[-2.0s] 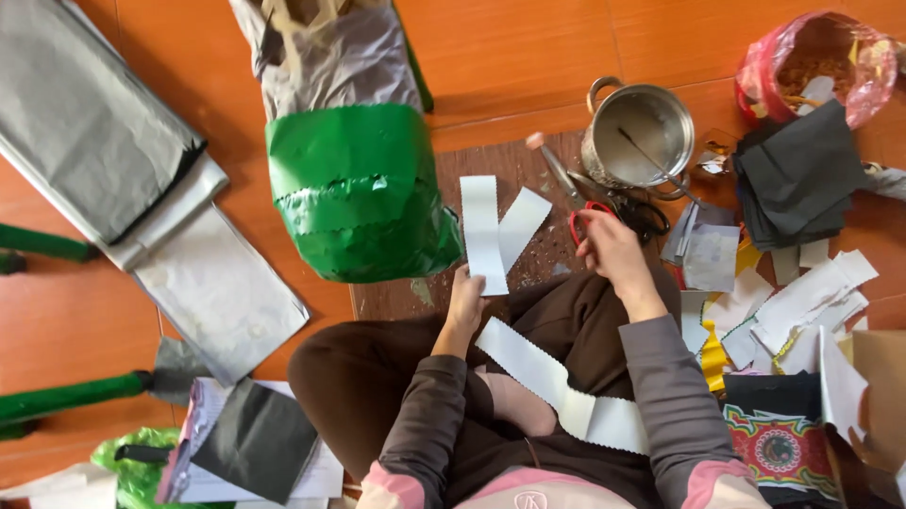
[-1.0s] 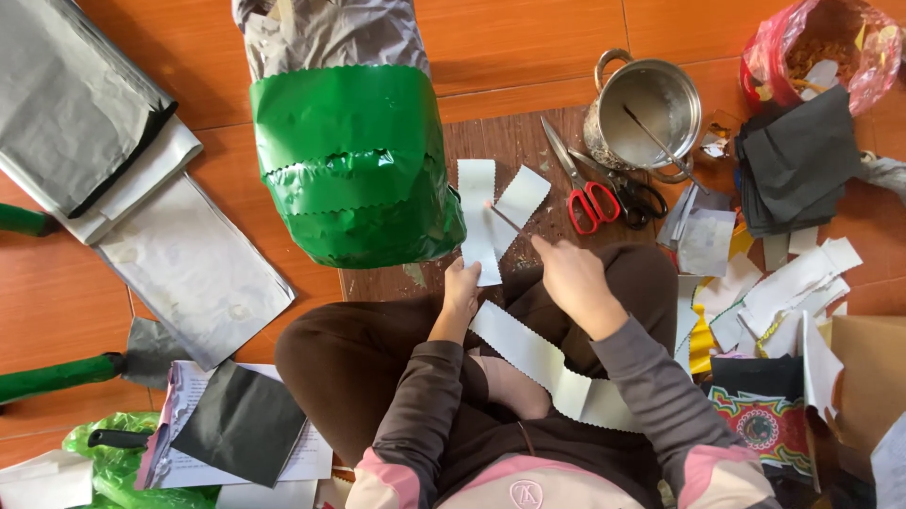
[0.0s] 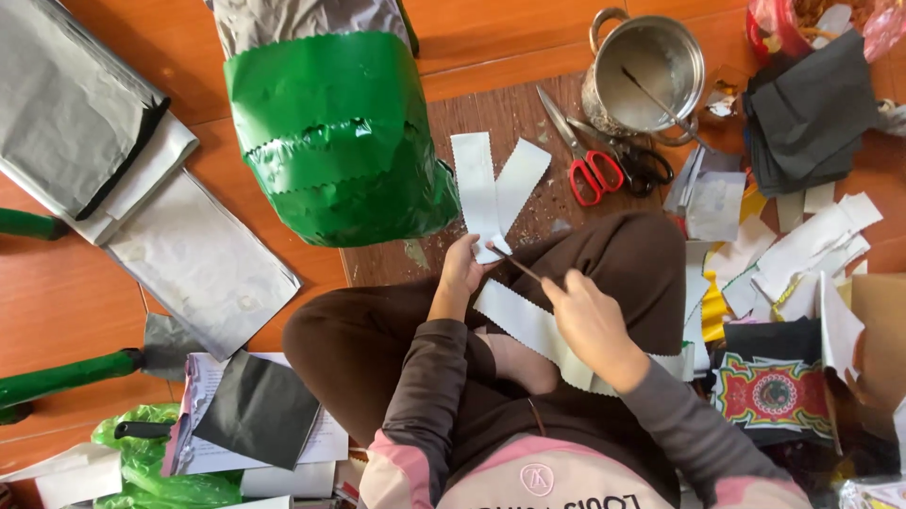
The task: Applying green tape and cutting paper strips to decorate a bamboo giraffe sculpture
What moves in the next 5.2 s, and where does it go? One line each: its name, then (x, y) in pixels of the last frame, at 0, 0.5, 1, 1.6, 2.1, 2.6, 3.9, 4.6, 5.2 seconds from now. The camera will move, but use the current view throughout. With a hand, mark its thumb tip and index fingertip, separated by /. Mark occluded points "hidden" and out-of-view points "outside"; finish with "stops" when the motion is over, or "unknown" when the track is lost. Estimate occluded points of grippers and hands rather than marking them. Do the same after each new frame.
green and white paper strip: (477, 195) (485, 193) (488, 191) (496, 199) (496, 207) (500, 214) (483, 275) (309, 14) (316, 28)
glue brush: (518, 264) (523, 286) (661, 125) (674, 103) stops
left hand: (480, 237)/(481, 236) (484, 226)/(490, 220) (489, 220)/(498, 218) (487, 230)/(494, 221) (488, 233)/(491, 225) (492, 236)/(501, 229) (389, 317)/(383, 308) (194, 36)/(233, 77) (248, 53)/(272, 75)
right hand: (561, 299)/(548, 284) (566, 338)/(554, 303) (683, 173)/(681, 160) (541, 254)/(554, 239) (533, 273)/(561, 239) (527, 278)/(558, 246) (596, 232)/(574, 233) outside/(404, 9) outside/(373, 21)

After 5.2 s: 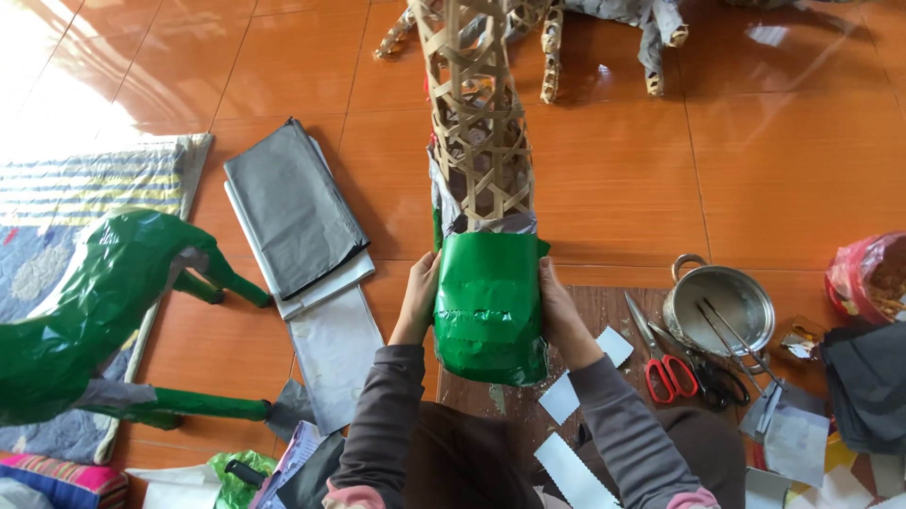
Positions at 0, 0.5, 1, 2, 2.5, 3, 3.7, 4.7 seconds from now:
green and white paper strip: (569, 392) (569, 392) (569, 392) (599, 378) (587, 367) (571, 368) (564, 372) (574, 375)
glue brush: (738, 338) (738, 338) (738, 338) (744, 336) (701, 344) (669, 321) (602, 362) (676, 311)
left hand: (444, 250)/(451, 263) (423, 263)/(430, 248) (434, 268)/(457, 252) (568, 415)/(552, 394) (562, 404)/(551, 395) (566, 406)/(556, 396) (562, 412)/(557, 401) (574, 408)/(568, 397)
right hand: (539, 249)/(522, 262) (565, 263)/(566, 236) (536, 267)/(527, 246) (722, 366)/(721, 356) (716, 379)/(711, 375) (687, 368)/(675, 358) (627, 392)/(620, 382) (691, 368)/(681, 354)

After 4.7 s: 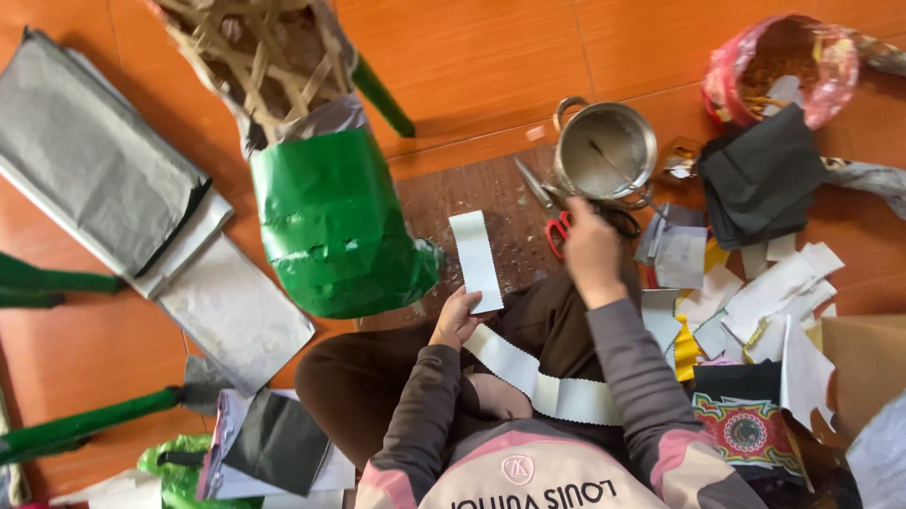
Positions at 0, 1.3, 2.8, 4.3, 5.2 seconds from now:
green and white paper strip: (476, 262) (509, 191) (505, 404) (307, 124) (301, 128)
glue brush: (555, 170) (563, 234) (621, 176) stops
left hand: (483, 291)/(478, 282) (482, 178)/(492, 164) (475, 355)/(476, 350) (230, 126)/(256, 147) (248, 133)/(268, 128)
right hand: (577, 224)/(566, 213) (598, 297)/(588, 278) (500, 364)/(480, 321) (378, 100)/(373, 111) (336, 101)/(337, 120)

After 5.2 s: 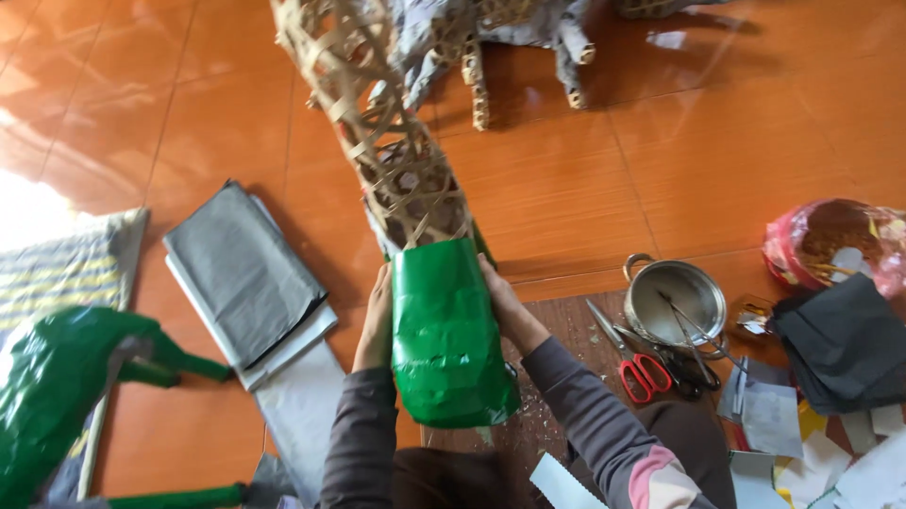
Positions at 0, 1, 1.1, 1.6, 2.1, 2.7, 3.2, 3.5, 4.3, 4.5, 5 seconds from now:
long green and white paper strip: hidden hidden hidden outside outside outside outside (676, 508) (606, 497) (588, 469) (597, 442)
left hand: (393, 264)/(404, 261) (402, 285)/(412, 274) (402, 327)/(398, 309) (500, 447)/(506, 448) (573, 456)/(578, 456) (651, 493)/outside outside (677, 480)/(687, 474) (598, 420)/(601, 385) (574, 381)/(581, 357) (562, 358)/(556, 339)
right hand: (467, 249)/(457, 260) (497, 267)/(486, 251) (521, 285)/(511, 269) (716, 429)/(720, 405) (776, 478)/(770, 447) outside outside outside outside outside/(626, 500) outside

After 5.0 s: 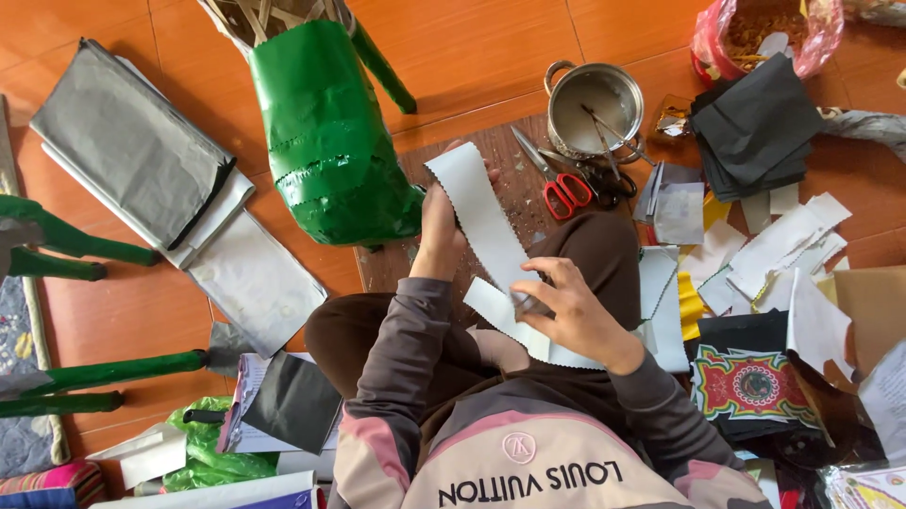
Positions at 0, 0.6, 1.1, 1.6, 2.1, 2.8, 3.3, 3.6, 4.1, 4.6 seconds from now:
long green and white paper strip: (486, 226) (480, 231) (532, 236) (523, 229) (523, 222) (523, 217) (485, 259) (482, 272) (479, 291) (490, 287)
left hand: (458, 161)/(457, 148) (473, 174)/(474, 157) (502, 252)/(513, 264) (500, 259)/(507, 274) (500, 259)/(508, 279) (495, 258)/(500, 275) (459, 188)/(486, 200) (465, 190)/(486, 203) (491, 231)/(502, 220) (510, 238)/(516, 233)
right hand: (520, 319)/(513, 289) (536, 280)/(539, 268) (650, 105)/(634, 100) (623, 84)/(616, 66) (632, 74)/(628, 68) (643, 65)/(640, 59) (508, 331)/(489, 326) (504, 292)/(511, 294) (506, 228)/(503, 216) (507, 215)/(507, 208)

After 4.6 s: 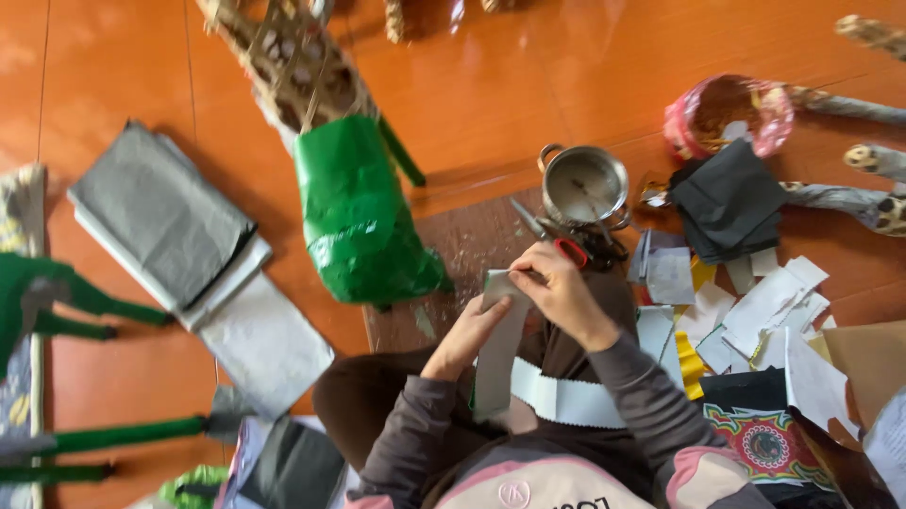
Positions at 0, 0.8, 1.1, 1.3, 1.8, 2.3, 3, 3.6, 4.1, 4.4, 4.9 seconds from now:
long green and white paper strip: (498, 339) (409, 365) (432, 355) (439, 346) (447, 355) (449, 309) (449, 313) (477, 331) (493, 318) (497, 323) (497, 304)
red-handled scissors: (551, 239) (547, 240) (543, 237) (535, 233) (535, 239) (559, 354) (545, 364) (544, 318) (543, 317) (493, 401) (519, 384)
left hand: (514, 296)/(519, 291) (383, 340)/(387, 337) (409, 322)/(439, 323) (424, 317)/(444, 308) (438, 315)/(440, 300) (444, 306)/(428, 276) (445, 315)/(436, 278) (474, 326)/(472, 295) (473, 318)/(482, 314) (495, 298)/(524, 302) (493, 259)/(505, 292)
right hand: (511, 275)/(511, 268) (559, 254)/(557, 242) (554, 256)/(551, 239) (548, 259)/(542, 233) (532, 265)/(531, 240) (560, 374)/(543, 368) (562, 382)/(532, 382) (543, 343)/(531, 331) (527, 314)/(530, 293) (505, 396)/(493, 389) (525, 392)/(510, 379)

